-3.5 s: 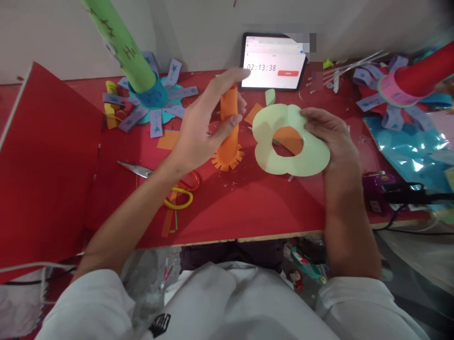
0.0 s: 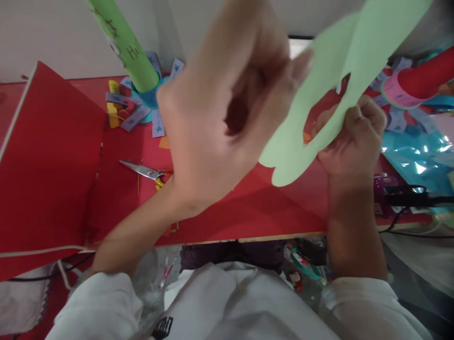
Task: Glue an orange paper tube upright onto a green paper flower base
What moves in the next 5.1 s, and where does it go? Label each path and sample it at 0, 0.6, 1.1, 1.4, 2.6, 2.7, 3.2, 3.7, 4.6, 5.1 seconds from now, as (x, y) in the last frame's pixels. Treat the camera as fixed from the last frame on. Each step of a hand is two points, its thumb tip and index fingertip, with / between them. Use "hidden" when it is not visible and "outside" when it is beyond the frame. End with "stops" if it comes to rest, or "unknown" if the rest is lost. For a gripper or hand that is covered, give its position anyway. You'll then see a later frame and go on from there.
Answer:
green paper flower base: (328, 104) (240, 96) (231, 140) (230, 148) (231, 155) (230, 155) (229, 156) stops
right hand: (346, 107)/(342, 126) (287, 98)/(300, 117) (262, 124)/(280, 139) (255, 136)/(268, 149) (257, 149)/(265, 155) (256, 149)/(265, 155) (257, 151)/(261, 153) (237, 171)/(235, 143) (209, 138)/(213, 130) (212, 127)/(222, 131)

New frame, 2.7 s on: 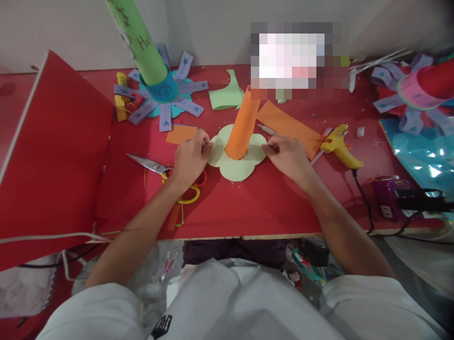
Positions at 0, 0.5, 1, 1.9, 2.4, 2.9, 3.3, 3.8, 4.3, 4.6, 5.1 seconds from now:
wooden craft stick: (270, 131) (270, 131) (270, 131) (270, 131) (270, 131) (270, 131) (270, 131) (270, 131) (270, 131) (272, 132) (281, 110)
left hand: (209, 143)/(208, 146) (210, 145)/(210, 140) (234, 162)/(236, 139) (231, 163)/(231, 141) (217, 143)/(221, 136) (230, 174)/(233, 168) (225, 174)/(229, 167) (216, 148)/(210, 153) unknown
right hand: (264, 146)/(272, 153) (265, 148)/(268, 151) (243, 168)/(242, 140) (221, 132)/(223, 124) (224, 120)/(232, 125) (220, 129)/(229, 130) (223, 124)/(231, 129) (225, 124)/(233, 129) (232, 133)/(226, 118) (272, 121)/(275, 124) (275, 120)/(283, 128)

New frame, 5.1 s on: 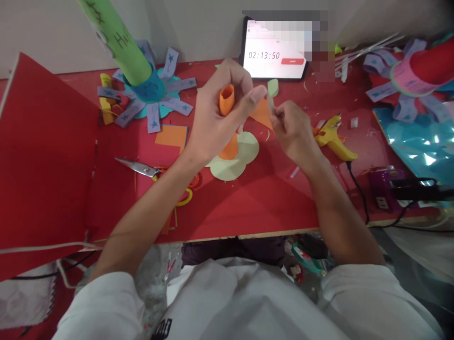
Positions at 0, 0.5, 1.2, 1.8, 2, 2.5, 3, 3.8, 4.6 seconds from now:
wooden craft stick: (271, 105) (247, 129) (247, 134) (247, 143) (244, 148) (236, 158) (241, 159) (179, 153) (207, 137)
left hand: (268, 84)/(246, 108) (279, 88)/(242, 107) (269, 86)/(242, 109) (274, 82)/(240, 111) (273, 85)/(242, 112) (277, 81)/(240, 110) (227, 130)/(213, 138) (191, 154)/(183, 157) (218, 131)/(206, 135)
right hand: (265, 116)/(274, 123) (231, 133)/(237, 135) (242, 141)/(246, 145) (244, 151)/(244, 153) (240, 154)/(240, 157) (232, 162)/(229, 163) (236, 168)/(232, 161) (253, 150)/(241, 145) (248, 142)/(241, 150)

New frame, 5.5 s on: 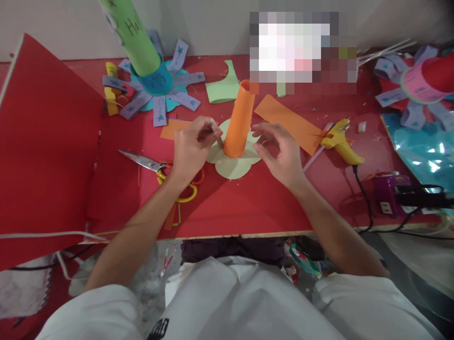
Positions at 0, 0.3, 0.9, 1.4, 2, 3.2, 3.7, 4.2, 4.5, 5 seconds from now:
wooden craft stick: (217, 136) (216, 136) (221, 142) (225, 147) (227, 148) (219, 127) (227, 118) (236, 118) (242, 119) (253, 119)
left hand: (224, 130)/(216, 132) (222, 136)/(217, 137) (228, 144)/(219, 146) (234, 150)/(224, 154) (238, 152)/(225, 154) (232, 118)/(214, 125) (251, 115)/(225, 118) (253, 110)/(229, 110) (263, 123)/(240, 115) (263, 116)/(246, 111)
right hand: (254, 144)/(252, 130) (255, 143)/(253, 129) (257, 143)/(254, 129) (258, 141)/(255, 129) (258, 141)/(254, 130) (268, 139)/(262, 128) (268, 139)/(262, 126) (267, 140)/(261, 127) (264, 140)/(259, 129) (267, 136)/(260, 132)

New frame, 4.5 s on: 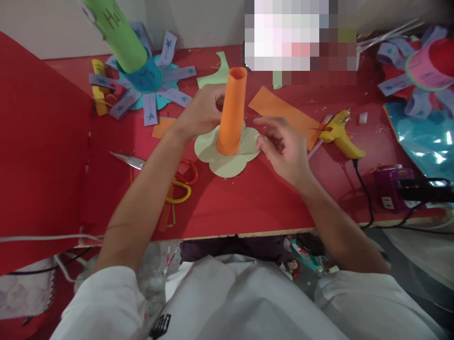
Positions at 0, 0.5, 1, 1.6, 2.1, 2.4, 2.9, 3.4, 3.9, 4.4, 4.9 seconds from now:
wooden craft stick: (233, 115) (244, 116) (245, 116) (245, 131) (247, 131) (248, 130) (255, 130) (262, 130) (174, 126) (205, 131) (204, 129)
left hand: (255, 120)/(232, 112) (254, 112)/(237, 106) (254, 119)/(243, 110) (251, 129)/(250, 119) (261, 133)/(248, 111) (263, 127)/(245, 116) (262, 125)/(251, 98) (245, 159)/(233, 135) (186, 118)/(185, 127) (216, 123)/(206, 138) (215, 123)/(203, 136)
right hand: (257, 137)/(251, 125) (260, 133)/(253, 128) (239, 130)/(242, 132) (241, 132)/(245, 135) (235, 132)/(245, 138) (242, 136)/(247, 142) (246, 140)/(251, 145) (245, 151)/(250, 150) (246, 153)/(244, 158) (246, 151)/(250, 160) (247, 148)/(248, 156)

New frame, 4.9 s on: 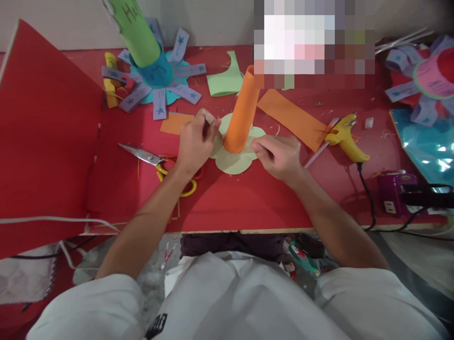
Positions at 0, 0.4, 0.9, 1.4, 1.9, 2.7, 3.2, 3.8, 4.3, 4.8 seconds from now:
wooden craft stick: (214, 124) (215, 126) (214, 128) (213, 126) (212, 124) (185, 99) (196, 109) stops
left hand: (225, 118)/(211, 132) (228, 123)/(213, 136) (223, 122)/(211, 138) (224, 119)/(212, 135) (222, 117)/(211, 132) (196, 107)/(181, 112) (204, 118)/(204, 125) (212, 130)/(209, 127) (212, 132)/(209, 137) (213, 130)/(212, 136)
right hand: (256, 145)/(255, 154) (258, 142)/(257, 151) (260, 141)/(258, 151) (259, 142)/(258, 151) (258, 142)/(258, 153) (259, 142)/(259, 153) (258, 142)/(258, 152) (257, 143)/(257, 153) (260, 128)/(261, 125) (260, 130)/(262, 127)

